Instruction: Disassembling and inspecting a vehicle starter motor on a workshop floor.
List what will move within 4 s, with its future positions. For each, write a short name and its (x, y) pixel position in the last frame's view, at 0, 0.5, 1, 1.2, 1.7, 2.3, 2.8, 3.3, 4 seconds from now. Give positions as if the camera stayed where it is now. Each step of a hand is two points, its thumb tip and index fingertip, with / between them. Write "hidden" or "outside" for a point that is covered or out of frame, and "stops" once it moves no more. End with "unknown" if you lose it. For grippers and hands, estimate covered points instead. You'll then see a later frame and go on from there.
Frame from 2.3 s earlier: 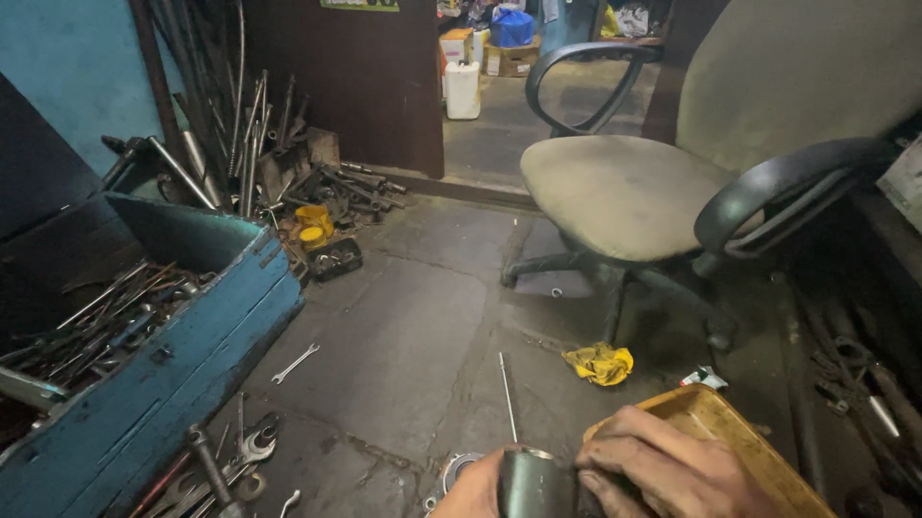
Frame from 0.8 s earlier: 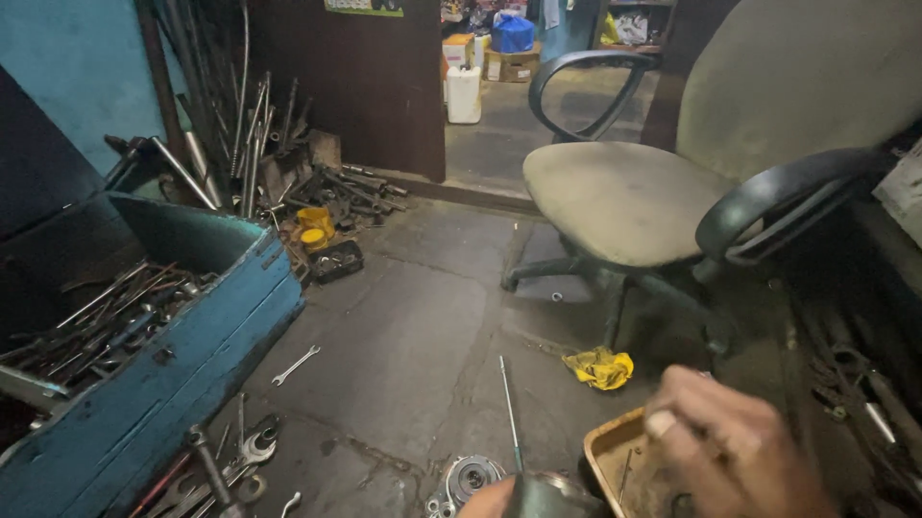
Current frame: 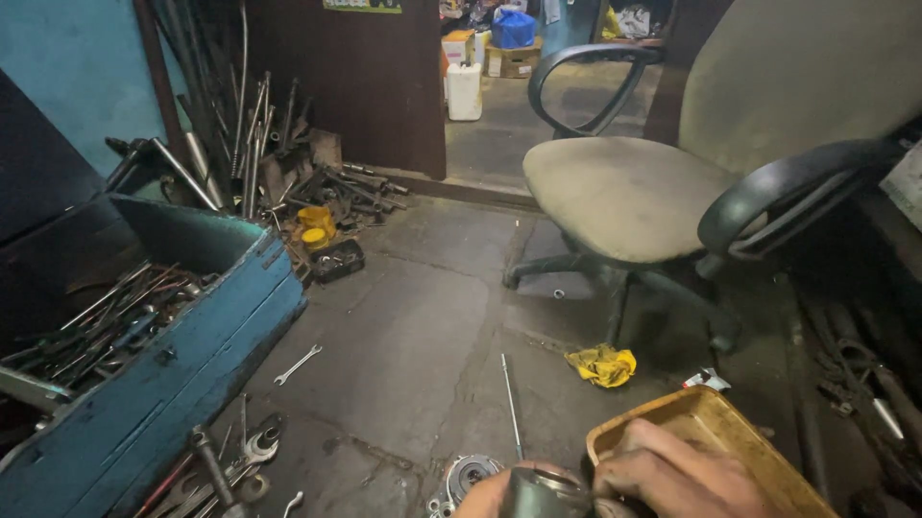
right hand: (614, 499)/(619, 482) (582, 514)/(583, 485) (593, 499)/(594, 488) (602, 460)/(608, 446) (586, 506)/(586, 486) (599, 482)/(599, 464) (582, 502)/(594, 489) (581, 491)/(584, 477) (579, 490)/(583, 462)

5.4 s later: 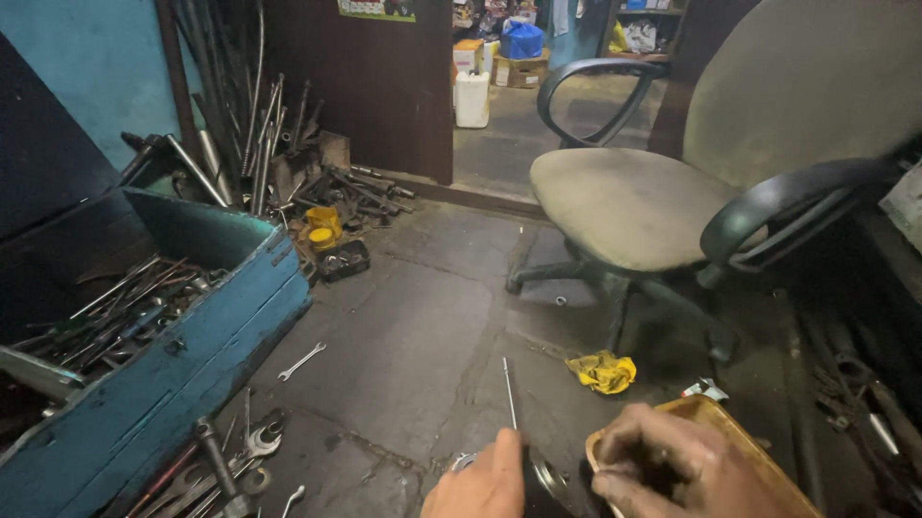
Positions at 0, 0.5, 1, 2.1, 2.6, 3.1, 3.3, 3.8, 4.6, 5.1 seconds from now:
cylindrical metal starter solenoid: (549, 486) (551, 493) (551, 511) hidden hidden (566, 488) (572, 514) stops
left hand: (507, 473)/(507, 442) (537, 457)/(522, 443) (560, 496)/(532, 498) unknown
right hand: (607, 475)/(617, 471) (613, 517)/(623, 505) outside/(617, 512) unknown

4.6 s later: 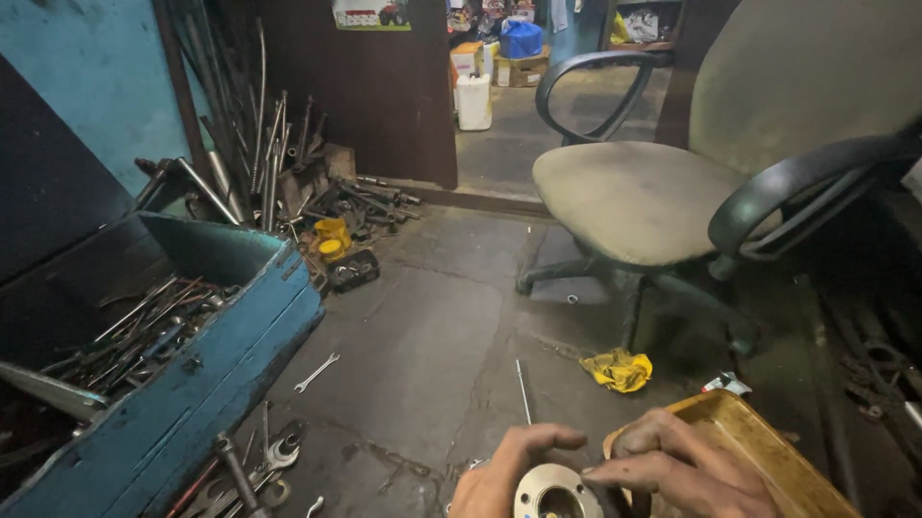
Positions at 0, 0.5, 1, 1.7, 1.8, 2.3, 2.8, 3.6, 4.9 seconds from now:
cylindrical metal starter solenoid: (558, 496) (552, 499) (555, 489) (558, 494) (559, 495) outside outside outside outside
left hand: (569, 477)/(565, 433) outside/(560, 453) outside/(559, 451) outside/(563, 456) outside/(564, 455) outside/(576, 467) outside/(568, 455) outside/(587, 496) outside/(617, 470)
right hand: (626, 515)/(594, 476) outside/(604, 495) outside/(597, 494) outside/(557, 511) outside/(553, 509) outside/(601, 478) outside/(641, 508) outside/(663, 486) (633, 506)/(660, 392)

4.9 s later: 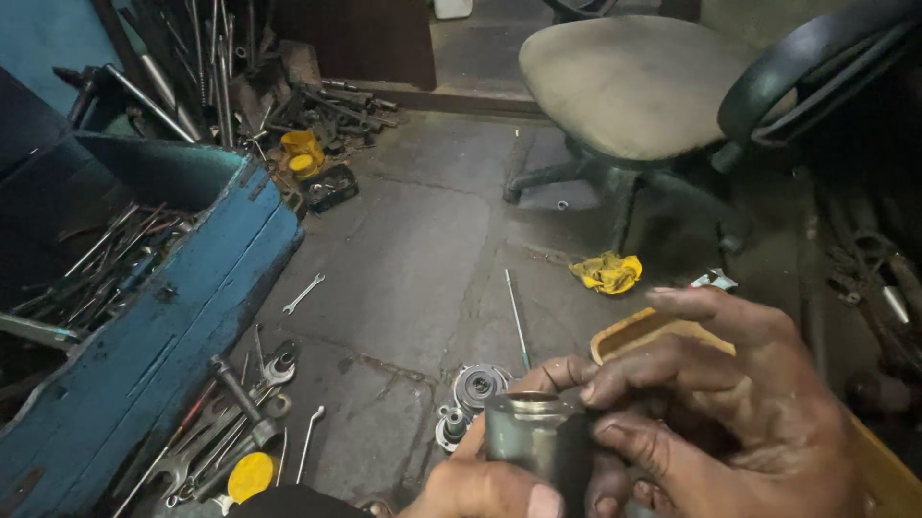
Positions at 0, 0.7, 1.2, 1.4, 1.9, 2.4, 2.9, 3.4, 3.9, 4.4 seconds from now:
cylindrical metal starter solenoid: (537, 446) (549, 437) (514, 419) (527, 425) (534, 431) (525, 431) (525, 438) (528, 441) (519, 436) (513, 461)
left hand: (533, 494)/(598, 386) (583, 492)/(578, 378) (535, 409)/(536, 347) (541, 435)/(565, 356) (556, 454)/(573, 368) (543, 440)/(562, 367) (449, 348)/(564, 372) (458, 350)/(572, 373) (474, 396)/(535, 377) (506, 467)/(528, 413)
right hand: (614, 423)/(652, 302) (622, 422)/(658, 358) (624, 405)/(646, 349) (602, 417)/(617, 353) (600, 423)/(608, 339) (587, 425)/(632, 335) (594, 422)/(625, 336) (590, 428)/(620, 346) (587, 440)/(625, 331) (626, 467)/(629, 382)

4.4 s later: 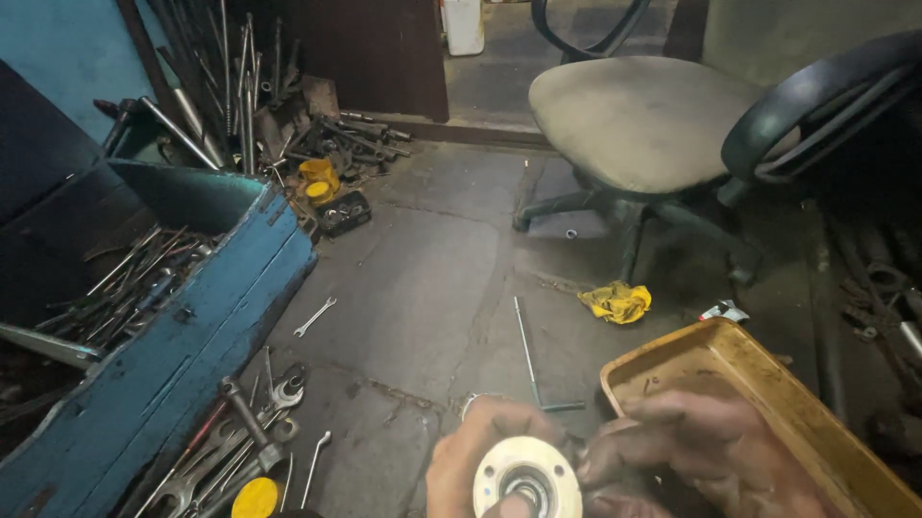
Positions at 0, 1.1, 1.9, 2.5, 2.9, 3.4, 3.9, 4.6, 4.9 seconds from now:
cylindrical metal starter solenoid: (526, 482) (534, 469) (537, 473) (539, 468) (539, 464) (542, 461) (546, 456) (535, 459) (527, 460)
left hand: (521, 486)/(540, 436) (501, 408)/(572, 423) (512, 413)/(578, 419) (506, 410)/(584, 426) (504, 403)/(562, 411) (508, 406)/(567, 406) (512, 409)/(559, 399) (502, 411)/(552, 408) (500, 436)/(548, 424)
right hand: (636, 492)/(638, 407) (582, 454)/(629, 375) (616, 465)/(662, 464) (593, 453)/(662, 373) (614, 444)/(685, 373) (616, 455)/(607, 429) (680, 446)/(677, 415) (596, 495)/(567, 453) (590, 502)/(578, 466)

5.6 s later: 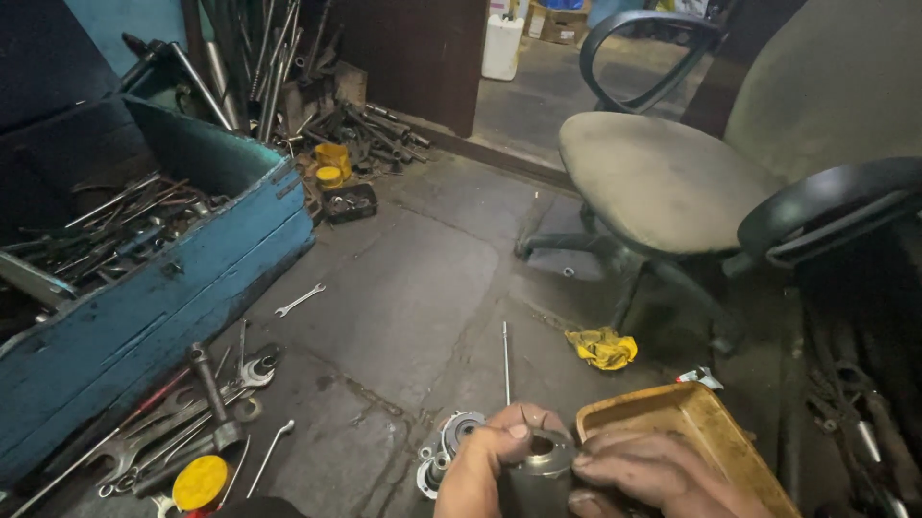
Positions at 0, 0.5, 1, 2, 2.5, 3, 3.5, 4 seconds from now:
cylindrical metal starter solenoid: (539, 472) (533, 470) (535, 473) (531, 472) outside (489, 439) (561, 442) (570, 433)
left hand: (515, 432)/(552, 427) (511, 444)/(548, 437) (514, 428)/(556, 435) (504, 413)/(561, 432) (484, 457)/(573, 493) (456, 424)/(492, 384) (480, 366)/(581, 394) (465, 362)/(578, 381)
right hand: (577, 490)/(589, 460) (583, 515)/(583, 496) (582, 484)/(592, 459) (643, 444)/(613, 456) outside (540, 429)/(547, 416) (581, 462)/(570, 443) (636, 447)/(640, 421)

